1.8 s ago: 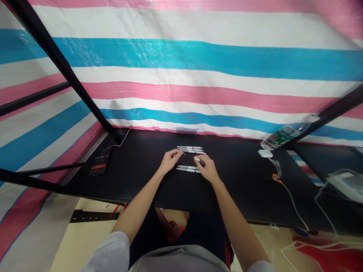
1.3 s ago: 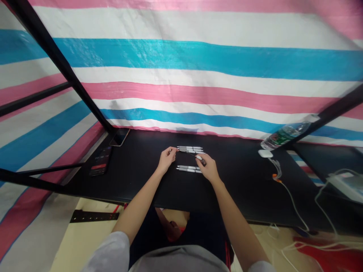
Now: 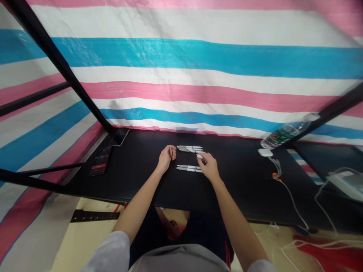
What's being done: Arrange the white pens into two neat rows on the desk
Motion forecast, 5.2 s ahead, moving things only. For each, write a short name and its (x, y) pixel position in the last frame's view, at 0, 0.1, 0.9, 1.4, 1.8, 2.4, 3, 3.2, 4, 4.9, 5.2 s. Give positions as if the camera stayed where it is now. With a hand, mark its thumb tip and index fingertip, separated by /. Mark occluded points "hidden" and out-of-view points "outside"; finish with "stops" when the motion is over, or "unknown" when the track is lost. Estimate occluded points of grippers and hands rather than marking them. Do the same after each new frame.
white pen with grey grip: (195, 154) (196, 153) (197, 153) (197, 153) (193, 155) (191, 156) (191, 157) (194, 153) (191, 155) (189, 157) (189, 158)
left hand: (171, 145)/(175, 149) (174, 146)/(175, 149) (175, 146)/(174, 147) (176, 147)/(176, 147) (179, 151)/(179, 149) (184, 157)/(184, 155) (186, 158)/(186, 156) (183, 154)/(182, 153) (184, 156)/(184, 154) stops

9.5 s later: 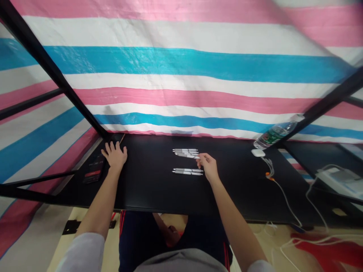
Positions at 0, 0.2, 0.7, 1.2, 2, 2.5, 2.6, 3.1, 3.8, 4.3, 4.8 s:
white pen with grey grip: (192, 156) (192, 157) (192, 155) (208, 160) (206, 161) (206, 160) (206, 161) (207, 159) (188, 161) (188, 167) (189, 167)
left hand: (126, 147)/(120, 141) (122, 148)/(117, 143) (121, 150)/(118, 145) (121, 151)/(119, 145) (121, 152)/(118, 145) (121, 152)/(121, 146) (121, 151)/(122, 147) (159, 152)/(163, 151) (179, 164)/(181, 163) (180, 165)/(182, 166) (184, 174)/(187, 167)
right hand: (199, 154)/(198, 157) (199, 154)/(199, 157) (201, 154)/(201, 154) (216, 149)/(213, 151) (223, 151)/(220, 161) (223, 152)/(219, 161) (221, 152)/(219, 161) (218, 150)/(214, 153) (194, 157)/(194, 157) (195, 159)/(193, 162) (194, 161)/(192, 163)

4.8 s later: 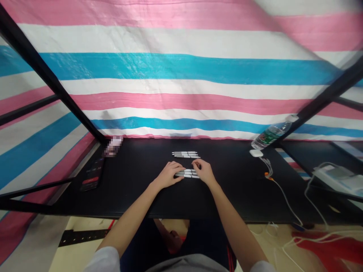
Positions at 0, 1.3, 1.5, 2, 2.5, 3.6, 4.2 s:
left hand: (184, 177)/(187, 170) (175, 163)/(176, 158) (172, 164)/(175, 159) (174, 162)/(177, 161) (176, 151)/(179, 151) (174, 152)/(172, 159) (175, 153)/(175, 159)
right hand: (193, 164)/(192, 166) (197, 161)/(195, 157) (197, 160)/(195, 156) (196, 159)/(195, 158) (195, 149)/(195, 146) (189, 159)/(184, 156) (191, 160)/(185, 158)

